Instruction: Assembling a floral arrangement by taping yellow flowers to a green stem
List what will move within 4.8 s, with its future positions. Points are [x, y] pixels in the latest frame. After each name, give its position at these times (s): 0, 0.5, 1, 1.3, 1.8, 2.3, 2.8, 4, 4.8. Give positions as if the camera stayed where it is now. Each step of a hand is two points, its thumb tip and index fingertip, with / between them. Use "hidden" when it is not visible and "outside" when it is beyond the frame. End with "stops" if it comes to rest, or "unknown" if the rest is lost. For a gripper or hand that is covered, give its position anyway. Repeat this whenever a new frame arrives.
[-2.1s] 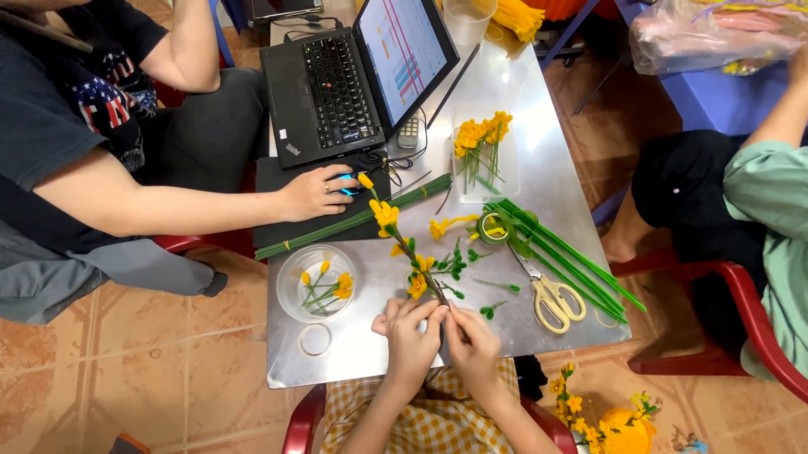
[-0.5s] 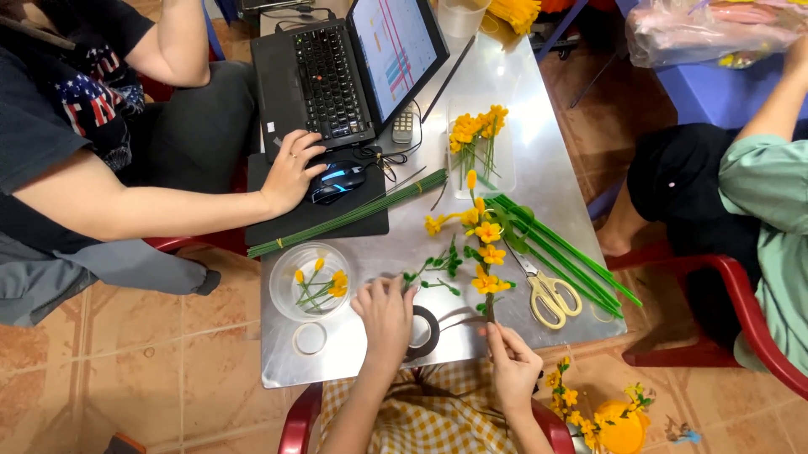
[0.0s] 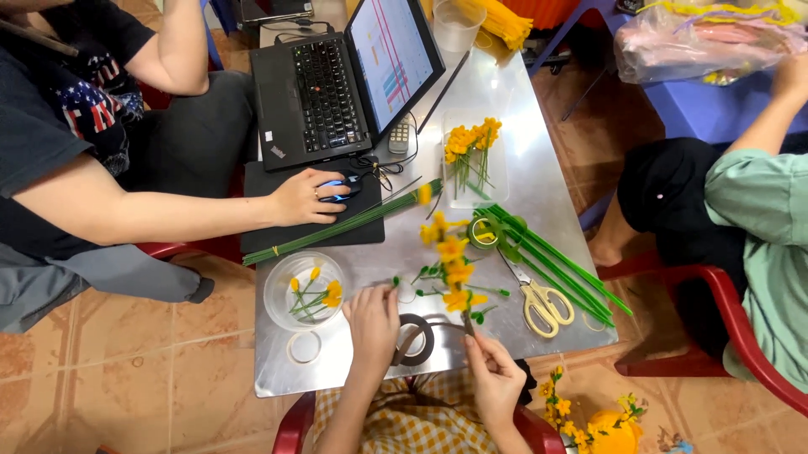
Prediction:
yellow flower branch: [452, 262] [451, 277] [413, 293] [412, 295] [427, 286] [401, 299] [393, 303] [445, 272] [384, 316]
small green leaf sprig: [394, 282] [440, 341] [445, 333] [444, 336] [446, 349] [442, 338] hidden hidden hidden
left hand: [395, 294]/[393, 292] [446, 352]/[441, 358] [445, 355]/[444, 357] [445, 353]/[443, 351] [444, 354]/[443, 355] [438, 364]/[417, 345] [452, 359]/[454, 335] [424, 350]/[424, 325] [447, 371]/[442, 370]
right hand: [468, 344]/[472, 329] [465, 358]/[466, 348] [453, 369]/[455, 358] [451, 374]/[453, 361] [449, 369]/[453, 358] [454, 371]/[460, 359] [456, 370]/[463, 362] [458, 364]/[461, 351] [450, 384]/[454, 369]

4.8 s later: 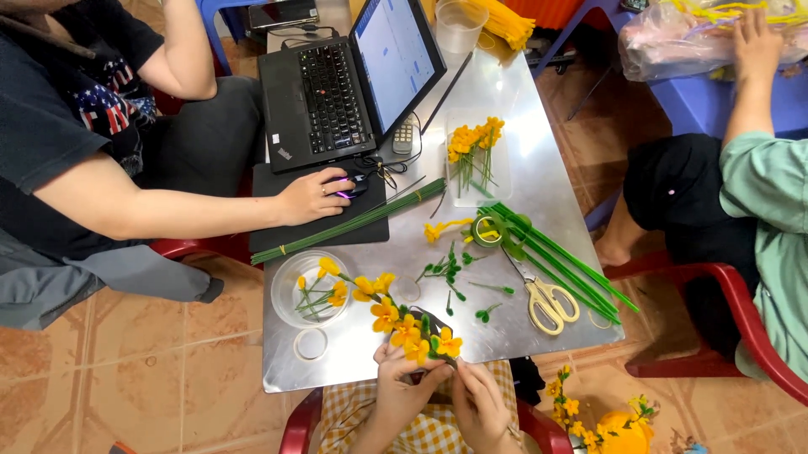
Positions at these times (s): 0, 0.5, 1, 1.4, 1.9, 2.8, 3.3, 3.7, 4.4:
yellow flower branch: [389, 313] [368, 343] [373, 310] [368, 296] [349, 304] [364, 293] [377, 279] [375, 283] [447, 260]
left hand: [452, 368]/[447, 367] [437, 378]/[437, 394] [436, 361]/[438, 364] [424, 352]/[427, 365] [419, 350]/[422, 352] [414, 338]/[406, 334] [427, 344]/[427, 345] [428, 342]/[431, 348] [448, 352]/[441, 362]
right hand: [455, 380]/[459, 365] [445, 389]/[452, 376] [441, 374]/[443, 356] [434, 369]/[430, 353] [429, 365]/[428, 349] [420, 356]/[421, 341] [433, 348]/[430, 338] [436, 350]/[437, 338] [469, 340]/[466, 327]

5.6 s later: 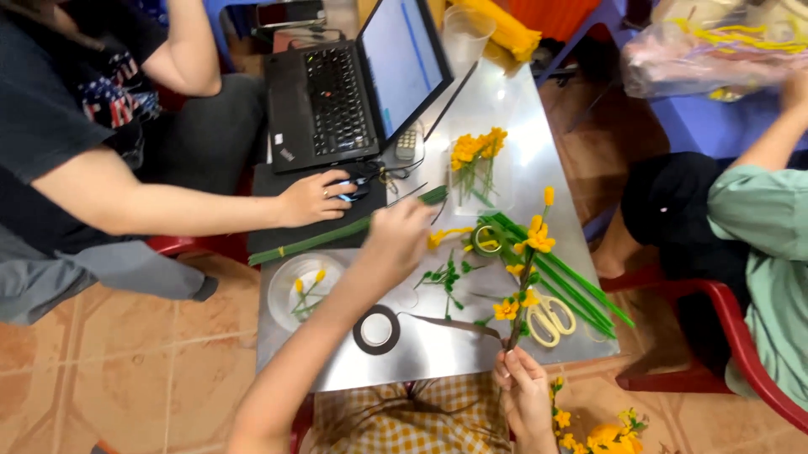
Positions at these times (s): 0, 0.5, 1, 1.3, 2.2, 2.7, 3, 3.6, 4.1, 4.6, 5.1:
yellow flower branch: [526, 271] [502, 283] [502, 274] [529, 261] [463, 261] [454, 271] [479, 273] [444, 266] [432, 259] [421, 269] [430, 264]
single yellow flower: hidden hidden [485, 138] [451, 172] [431, 336] [437, 336] [431, 330] [443, 320] [435, 307] [431, 319] [435, 317]
left hand: [426, 230]/[436, 214] [488, 160]/[475, 166] [478, 140]/[476, 148] [467, 197]/[461, 198] [441, 351]/[446, 355] [459, 356]/[453, 356] [450, 352]/[449, 351] [463, 340]/[452, 335] [457, 325]/[439, 315] [455, 332]/[450, 313] [446, 329]/[441, 335]
right hand: [508, 353]/[509, 348] [487, 360]/[483, 353] [491, 358]/[492, 349] [512, 344]/[513, 338] [471, 352]/[460, 349] [469, 355]/[459, 349] [478, 351]/[461, 360] [467, 344]/[453, 349] [462, 332]/[457, 317] [451, 349]/[452, 326] [451, 345]/[456, 326]

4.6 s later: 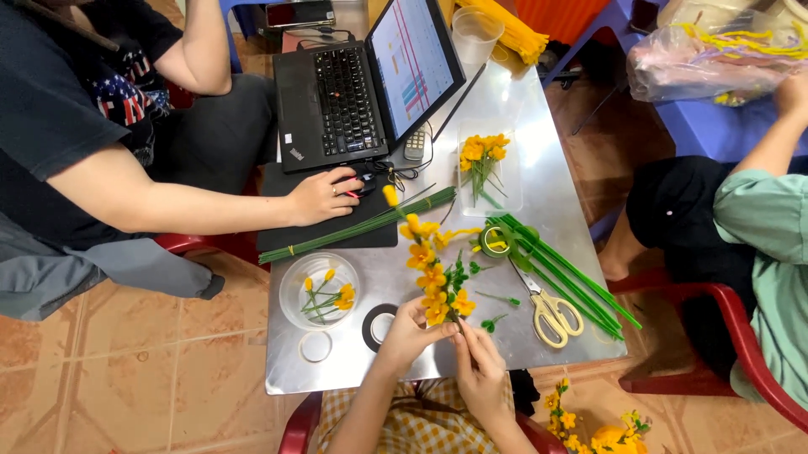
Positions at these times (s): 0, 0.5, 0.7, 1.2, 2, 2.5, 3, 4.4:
yellow flower branch: [427, 262] [436, 258] [437, 259] [422, 263] [435, 264] [419, 266] [405, 270] [377, 268]
single yellow flower: [437, 311] [440, 310] [444, 316] [433, 319] [446, 318] [438, 321] [429, 328] hidden
left hand: [461, 325]/[455, 306] [452, 322]/[447, 328] [450, 327]/[449, 335] [451, 334]/[441, 318] [453, 345]/[454, 341] [459, 338]/[458, 333] [452, 340]/[452, 330] [432, 325]/[434, 331]
right hand: [457, 341]/[458, 318] [456, 338]/[461, 319] [459, 340]/[465, 321] [453, 344]/[455, 329] [472, 347]/[471, 332] [465, 345]/[462, 329] [460, 351]/[458, 335] [435, 346]/[436, 326]

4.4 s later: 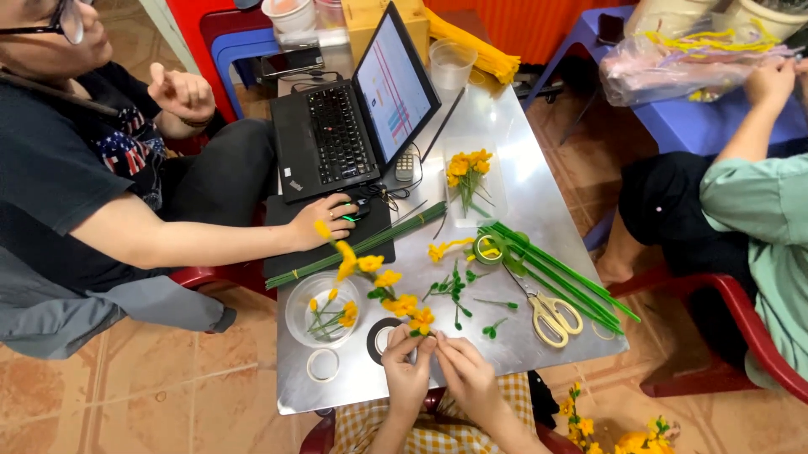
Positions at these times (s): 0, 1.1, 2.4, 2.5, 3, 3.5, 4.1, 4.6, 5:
yellow flower branch: [376, 285] [398, 263] [378, 268] [387, 257] [399, 265] [381, 271] [389, 259] [370, 265] [411, 266]
left hand: [434, 336]/[437, 342] [432, 328]/[434, 345] [437, 321]/[438, 324] [438, 321]/[439, 324] [433, 328]/[438, 335] [433, 336]/[432, 344] [432, 332]/[437, 335] [417, 329]/[420, 338] [428, 337]/[434, 346]
right hand: [437, 356]/[436, 335] [441, 350]/[429, 348] [442, 337]/[434, 328] [440, 337]/[439, 323] [442, 342]/[434, 351] [438, 340]/[434, 338] [437, 343]/[431, 341] [434, 345]/[430, 318] [429, 326]/[439, 335]

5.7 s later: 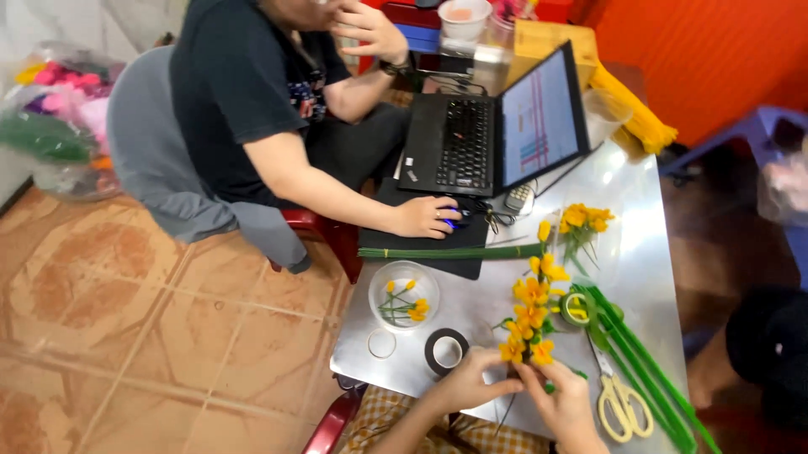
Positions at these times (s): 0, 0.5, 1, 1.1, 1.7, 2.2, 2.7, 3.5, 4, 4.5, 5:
yellow flower branch: [530, 303] [530, 286] [528, 300] [530, 307] [531, 309] [529, 291] [513, 293] [550, 289] [557, 291] [541, 280] [536, 281]
left hand: [524, 386]/[518, 366] [521, 373]/[511, 381] [516, 373]/[518, 381] [514, 374]/[512, 383] [515, 375]/[511, 383] [508, 375]/[512, 381] [509, 371]/[504, 385] [511, 373]/[502, 380] [509, 370]/[503, 381] [512, 365]/[504, 372] [509, 370]/[502, 380]
right hand: [520, 370]/[521, 369] [516, 362]/[526, 366] [517, 376]/[507, 369] [520, 377]/[517, 360] [510, 365]/[527, 361] [510, 372]/[510, 366] [509, 360]/[516, 360] [500, 354]/[516, 375] [501, 350]/[523, 358] [505, 351]/[510, 358] [500, 360]/[506, 353]

